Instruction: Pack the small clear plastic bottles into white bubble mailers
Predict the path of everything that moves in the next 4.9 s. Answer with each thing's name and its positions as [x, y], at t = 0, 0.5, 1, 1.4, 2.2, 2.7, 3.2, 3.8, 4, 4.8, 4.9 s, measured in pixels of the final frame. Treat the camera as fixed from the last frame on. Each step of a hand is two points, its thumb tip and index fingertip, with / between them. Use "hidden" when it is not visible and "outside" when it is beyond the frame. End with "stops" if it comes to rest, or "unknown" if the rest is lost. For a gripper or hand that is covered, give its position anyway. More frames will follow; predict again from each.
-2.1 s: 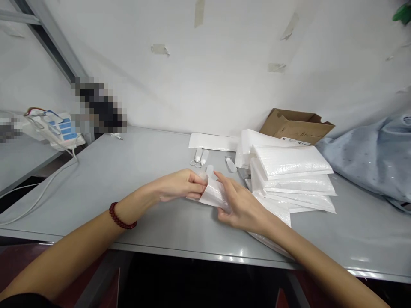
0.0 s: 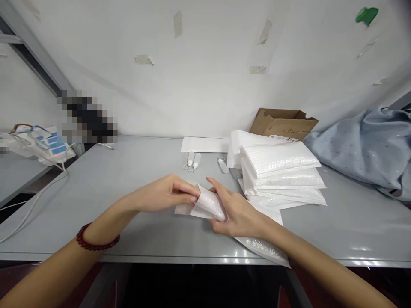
white bubble mailer: [238, 221] [237, 219] [237, 216] [238, 221] [232, 232] [225, 238] [213, 237] [208, 236] [221, 240] [359, 122] [320, 111]
small clear plastic bottle: [191, 158] [191, 157] [188, 169] hidden hidden hidden hidden hidden hidden hidden hidden
left hand: [193, 191]/[200, 194] [192, 160]/[189, 156] [182, 169]/[185, 171] [196, 195]/[202, 196] [203, 180]/[203, 189] [204, 196]/[202, 193] [200, 186]/[201, 180] [202, 178]/[208, 178] [197, 198]/[209, 188] [248, 131]/[243, 141] [251, 133]/[251, 137]
right hand: [213, 221]/[206, 176] [213, 222]/[207, 178] [213, 213]/[211, 171] [212, 216]/[209, 176] [206, 199]/[208, 199] [206, 186]/[213, 195] [201, 211]/[202, 199] [215, 180]/[209, 175] [221, 185]/[218, 185] [223, 177]/[216, 184] [220, 181]/[212, 188]

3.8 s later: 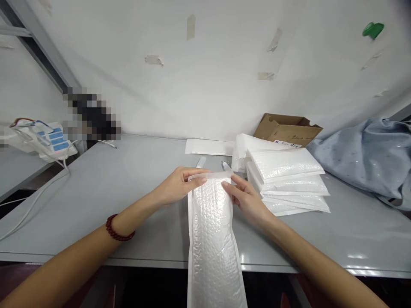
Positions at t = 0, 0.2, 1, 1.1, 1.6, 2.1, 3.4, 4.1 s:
white bubble mailer: [214, 241] [227, 245] [370, 134] [327, 120] [278, 146] stops
white bubble mailer: [211, 147] [211, 147] [211, 147] [211, 147] [211, 147] [221, 148] [205, 190] [225, 217]
left hand: [209, 181]/[215, 181] [204, 202]/[216, 192] [257, 137]/[252, 146] [258, 138]/[258, 142] [221, 139]/[217, 138] [198, 150]/[194, 143] [180, 167]/[185, 166] [199, 189]/[210, 190]
right hand: [222, 184]/[215, 179] [227, 189]/[224, 189] [228, 181]/[222, 188] [225, 184]/[218, 191] [222, 189]/[219, 195] [220, 188]/[217, 192] [236, 186]/[229, 179] [216, 211]/[215, 170]

